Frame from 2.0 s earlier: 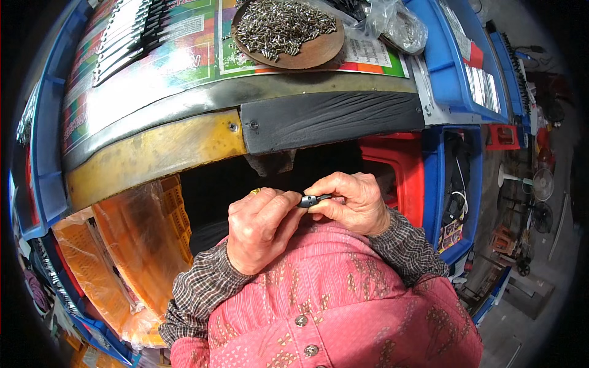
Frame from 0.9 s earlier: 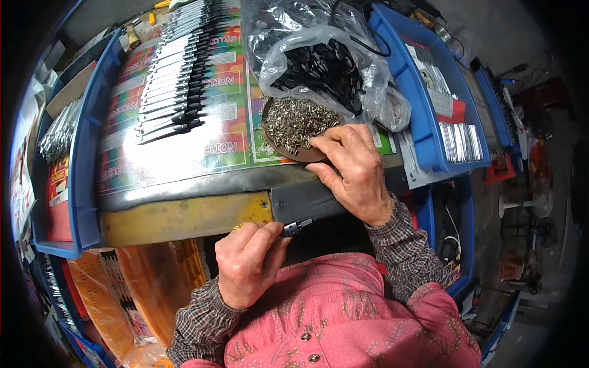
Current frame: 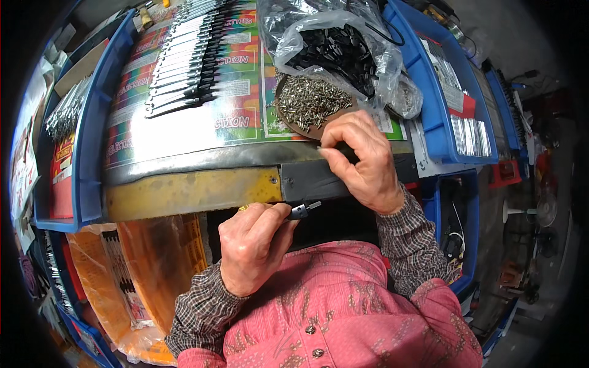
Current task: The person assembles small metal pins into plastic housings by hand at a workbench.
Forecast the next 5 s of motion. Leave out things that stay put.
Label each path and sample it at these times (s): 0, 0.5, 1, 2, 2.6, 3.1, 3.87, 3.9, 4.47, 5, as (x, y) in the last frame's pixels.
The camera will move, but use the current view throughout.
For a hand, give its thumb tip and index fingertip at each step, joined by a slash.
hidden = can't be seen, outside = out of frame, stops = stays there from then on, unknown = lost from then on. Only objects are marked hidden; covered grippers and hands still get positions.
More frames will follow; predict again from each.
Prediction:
metal compass legs with black plastic head: (298, 212) (305, 216) (310, 220) (309, 219) (301, 203) (300, 204) (302, 214) (302, 215) (301, 214) (304, 207)
small metal pin: (319, 147) (325, 194) (313, 214) hidden hidden hidden hidden hidden hidden hidden
small metal pin: hidden hidden hidden hidden hidden (312, 137) (309, 209) stops
left hand: (289, 219)/(287, 210) (295, 222)/(294, 214) (301, 227)/(303, 216) (300, 220)/(304, 208) (289, 213)/(288, 200) (288, 216)/(288, 202) (295, 221)/(289, 212) (296, 222)/(290, 213) (293, 225)/(293, 213) (294, 215)/(294, 205)
right hand: (326, 149)/(333, 144) (331, 193)/(332, 183) (315, 217)/(323, 208) (314, 224)/(315, 207) (322, 148)/(327, 124) (318, 143)/(326, 133) (313, 207)/(321, 199) (312, 209)/(321, 202) (310, 218)/(315, 209) (314, 210)/(316, 193)

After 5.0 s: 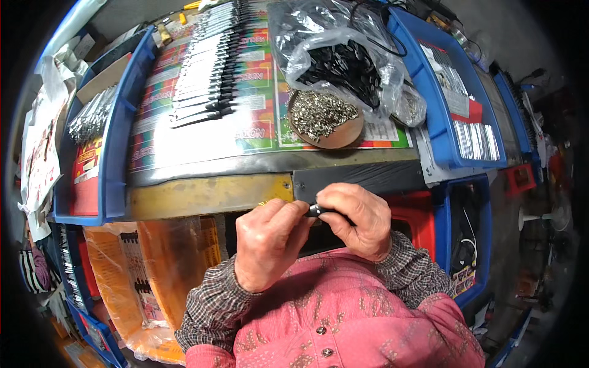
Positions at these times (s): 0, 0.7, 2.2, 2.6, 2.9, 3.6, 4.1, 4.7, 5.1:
metal compass legs with black plastic head: (313, 211) (315, 216) (218, 40) (225, 37) hidden hidden hidden hidden hidden
left hand: (305, 218)/(304, 208) (305, 226)/(306, 213) (213, 44)/(218, 36) (218, 41)/(223, 34) (217, 38)/(226, 32) (124, 82)/(123, 81) (123, 154)/(120, 153) (125, 159)/(120, 156) (120, 147)/(116, 147)
right hand: (323, 213)/(324, 197) (323, 213)/(315, 203) (323, 202)/(325, 190) (321, 202)/(324, 190) (321, 199)/(324, 190) (335, 185)/(334, 179) (337, 180)/(335, 176) stops

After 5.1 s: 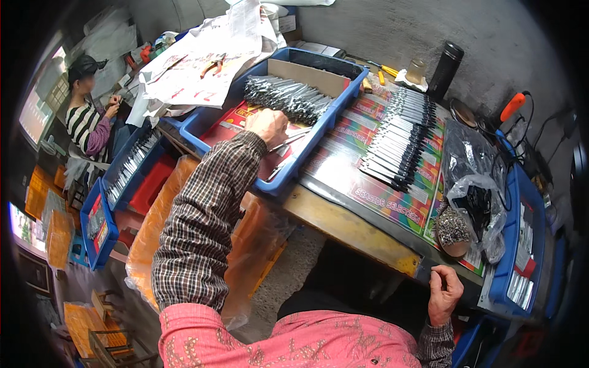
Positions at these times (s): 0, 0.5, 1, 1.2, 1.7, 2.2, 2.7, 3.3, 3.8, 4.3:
silver metal compass leg: hidden hidden hidden hidden hidden hidden (304, 121) (325, 124) (388, 205) (392, 216)
left hand: (283, 136)/(279, 132) (296, 132)/(295, 128) (299, 124)/(300, 121) (303, 135)/(305, 129) (313, 168)/(312, 154) (294, 148)/(296, 140) (294, 128)/(289, 126) (316, 139)/(319, 138) (375, 219)/(380, 218) (382, 229)/(384, 228)
right hand: (433, 274)/(433, 271) (437, 270)/(437, 267) (444, 269)/(443, 267) (447, 268)/(447, 266) (448, 267)/(449, 266) (445, 267)/(445, 266) (440, 270)/(440, 269) (478, 279)/(480, 278) (524, 281)/(525, 276) (518, 279)/(522, 272)

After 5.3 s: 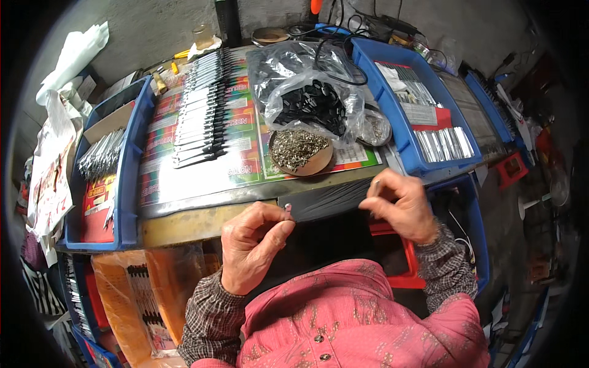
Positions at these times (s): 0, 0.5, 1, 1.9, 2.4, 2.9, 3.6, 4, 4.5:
silver metal compass leg: (288, 213) (295, 229) (300, 227) (297, 227) (298, 232) (302, 223) (306, 212) (292, 210) (280, 211)
silver metal compass leg: (377, 190) (313, 230) (306, 226) (303, 226) (304, 232) (306, 224) (308, 214) (294, 213) (282, 214)
left hand: (289, 223)/(289, 222) (301, 234)/(298, 226) (303, 233)/(300, 232) (297, 231)/(299, 230) (297, 236)/(301, 236) (300, 237)/(298, 236) (306, 224)/(300, 214) (289, 218)/(287, 210) (279, 220)/(276, 210)
right hand: (361, 203)/(377, 199) (305, 245)/(295, 208) (300, 247)/(293, 210) (299, 245)/(288, 211) (304, 238)/(292, 213) (300, 227)/(298, 228) (305, 216)/(305, 205) (322, 135)/(322, 127) (316, 108)/(316, 98)

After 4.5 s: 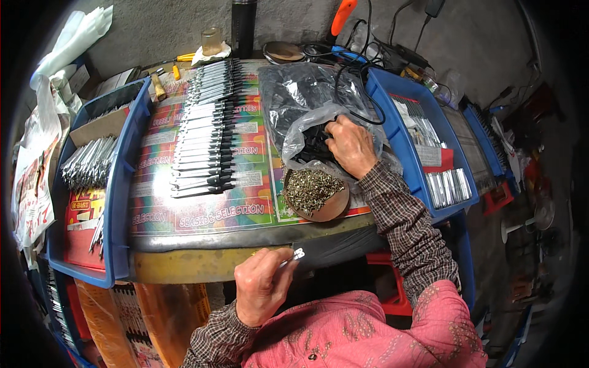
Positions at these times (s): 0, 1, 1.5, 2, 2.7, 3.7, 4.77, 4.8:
silver metal compass leg: (294, 255) (315, 279) (320, 284) (317, 291) hidden hidden hidden hidden
silver metal compass leg: (295, 258) (317, 282) (321, 286) (319, 293) hidden hidden hidden hidden
black plastic housing: hidden (335, 266) (336, 269) (328, 282) (323, 292) (322, 301) stops
left hand: (291, 263)/(290, 255) (314, 284)/(314, 277) (319, 288)/(320, 280) (317, 292)/(318, 285) (315, 301)/(317, 293) (316, 307)/(316, 301) stops
right hand: (329, 140)/(329, 130) (337, 271)/(336, 255) (340, 271)/(338, 256) (330, 283)/(327, 271) (326, 296)/(322, 284) (324, 303)/(321, 296) stops

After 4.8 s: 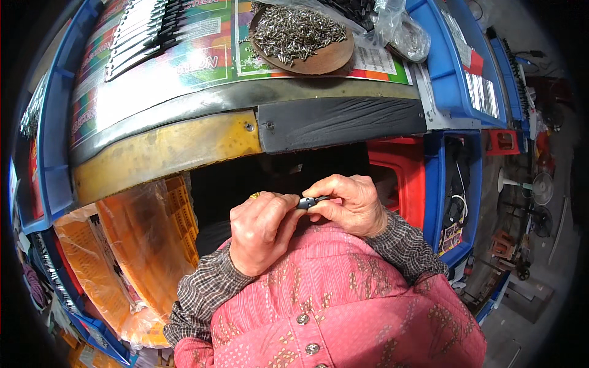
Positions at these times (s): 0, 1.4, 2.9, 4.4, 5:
black plastic housing: (307, 202) (293, 162) (277, 170) (291, 175) (308, 170)
left hand: (297, 210)/(295, 201) (281, 170)/(281, 160) (266, 177)/(259, 171) (283, 184)/(280, 170) (286, 186)/(291, 167)
right hand: (308, 207)/(307, 196) (313, 147)/(315, 122) (305, 101)/(311, 97) (303, 180)/(302, 172) (304, 167)/(295, 173)

